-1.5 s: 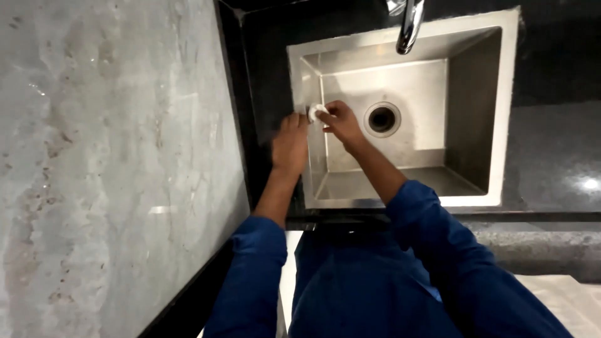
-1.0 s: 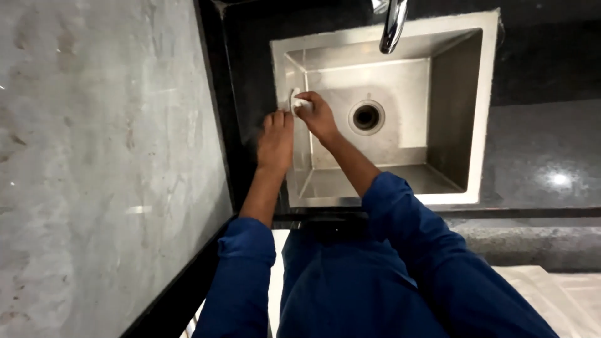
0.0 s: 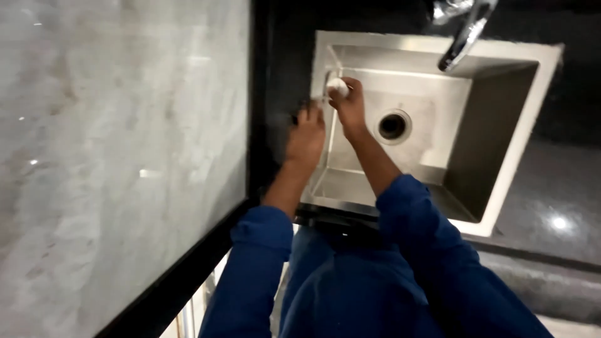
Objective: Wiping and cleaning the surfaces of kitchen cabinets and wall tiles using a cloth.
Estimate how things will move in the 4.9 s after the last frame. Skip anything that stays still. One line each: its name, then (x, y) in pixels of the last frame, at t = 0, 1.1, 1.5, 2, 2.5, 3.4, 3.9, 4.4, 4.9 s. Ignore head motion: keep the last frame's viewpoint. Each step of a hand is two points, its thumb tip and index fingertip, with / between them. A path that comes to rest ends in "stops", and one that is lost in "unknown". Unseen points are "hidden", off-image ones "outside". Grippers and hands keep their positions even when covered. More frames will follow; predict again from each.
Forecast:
small white cloth: (336, 87) (338, 85) (339, 81) (344, 93) (335, 98) (331, 96) (336, 98) (333, 100) (338, 109)
left hand: (315, 127)/(313, 110) (313, 128)/(313, 102) (311, 125)/(312, 99) (312, 125)/(315, 99) (312, 124)/(314, 99) (309, 119)/(314, 95) (308, 119)/(313, 93) (311, 120)/(317, 93) (320, 115)/(319, 90)
right hand: (328, 89)/(338, 80) (335, 87)/(346, 78) (335, 80)/(346, 72) (343, 93)/(351, 88) (330, 109)/(337, 103) (326, 107)/(336, 104) (334, 107)/(337, 93) (338, 101)/(335, 99) (337, 116)/(345, 104)

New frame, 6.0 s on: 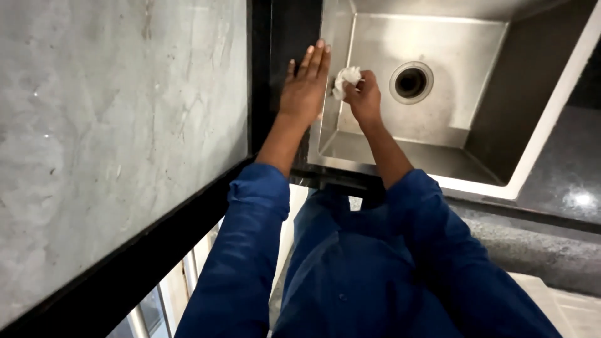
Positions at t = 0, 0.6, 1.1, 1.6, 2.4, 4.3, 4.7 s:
small white cloth: (347, 81) (331, 108) (351, 131) (432, 166) (431, 217) outside hidden
left hand: (317, 104)/(327, 48) (310, 142)/(310, 117) (311, 135)/(313, 117) (321, 161)/(311, 127) (329, 216)/(329, 196) unknown
right hand: (348, 83)/(355, 77) (332, 104)/(334, 105) (352, 136)/(351, 125) (432, 163)/(433, 149) (434, 219)/(444, 211) outside unknown

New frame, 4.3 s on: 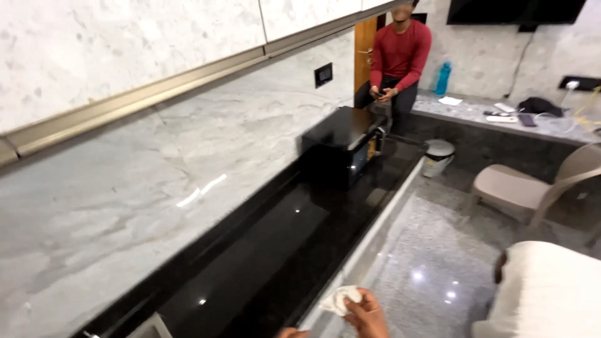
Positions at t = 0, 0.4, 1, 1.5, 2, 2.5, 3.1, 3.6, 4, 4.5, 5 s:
small white cloth: (341, 300) (305, 193) (291, 231) (330, 211) (359, 178) (377, 117) outside outside outside outside outside
right hand: (346, 299)/(349, 291) (310, 195)/(316, 188) (299, 228)/(299, 224) (343, 215)/(338, 209) (367, 180)/(362, 170) (383, 122)/(383, 114) (369, 6)/(373, 1) (355, 2)/outside (346, 6)/outside outside outside

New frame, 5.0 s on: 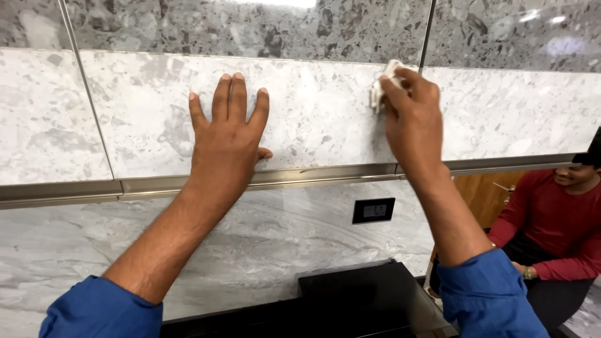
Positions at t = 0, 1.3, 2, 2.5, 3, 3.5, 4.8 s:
small white cloth: (387, 84) (346, 86) (336, 107) (356, 117) (374, 105) (359, 77) (332, 93)
left hand: (270, 154)/(265, 95) (253, 154)/(246, 86) (253, 152)/(248, 87) (233, 160)/(232, 81) (218, 165)/(214, 87) (224, 166)/(223, 80) (229, 166)/(229, 83)
right hand: (387, 101)/(383, 85) (349, 105)/(338, 96) (344, 128)/(328, 114) (371, 144)/(345, 120) (391, 115)/(375, 88) (365, 99)/(355, 71) (350, 99)/(330, 84)

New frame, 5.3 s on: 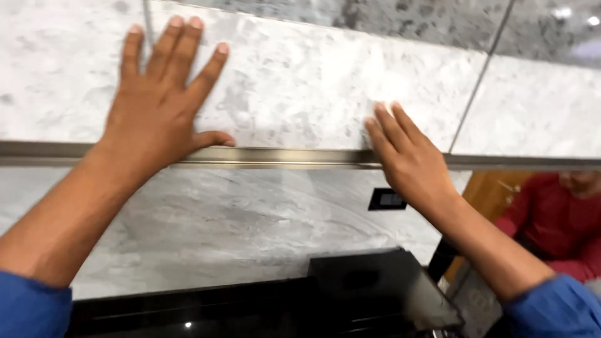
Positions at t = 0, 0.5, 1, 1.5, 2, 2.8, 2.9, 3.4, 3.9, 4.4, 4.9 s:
small white cloth: (382, 115) (403, 93) (330, 115) (356, 97) (416, 46) (405, 59) (405, 60) (410, 68) (402, 67) (404, 74) (345, 68)
left hand: (237, 150)/(230, 53) (237, 130)/(224, 48) (236, 128)/(220, 45) (210, 95)/(195, 52) (156, 37)/(119, 0) (410, 256)/(414, 235) (396, 269)/(402, 239) (289, 311)/(301, 231) (282, 281)/(296, 226) (286, 324)/(312, 254) (229, 34)/outside
right hand: (399, 144)/(374, 120) (407, 109)/(402, 87) (319, 166)/(324, 114) (372, 123)/(351, 91) (417, 66)/(417, 47) (398, 83)/(398, 70) (395, 84)/(394, 72) (410, 82)/(409, 73) (401, 79)/(401, 69) (394, 98)/(403, 76) (335, 96)/(342, 62)

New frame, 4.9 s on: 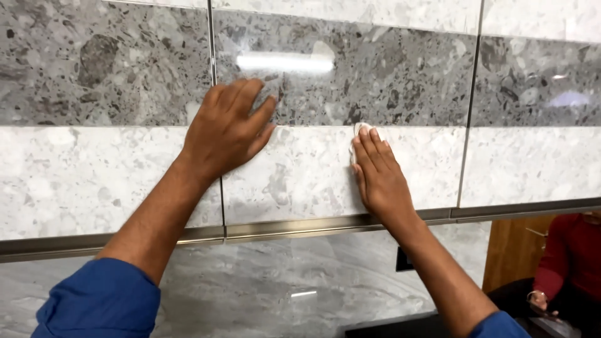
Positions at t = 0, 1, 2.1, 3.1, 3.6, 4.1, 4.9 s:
small white cloth: (362, 139) (369, 146) (345, 161) (329, 177) (348, 118) (281, 171) (332, 97)
left hand: (268, 127)/(266, 97) (255, 141)/(243, 95) (266, 140)/(252, 108) (268, 142)/(251, 106) (258, 142)/(244, 105) (222, 136)/(231, 111) (225, 129)/(232, 94)
right hand: (357, 163)/(359, 135) (354, 173)/(351, 148) (349, 181)/(344, 153) (329, 205)/(312, 183) (326, 156)/(334, 116) (268, 223)/(262, 177) (298, 134)/(313, 89)

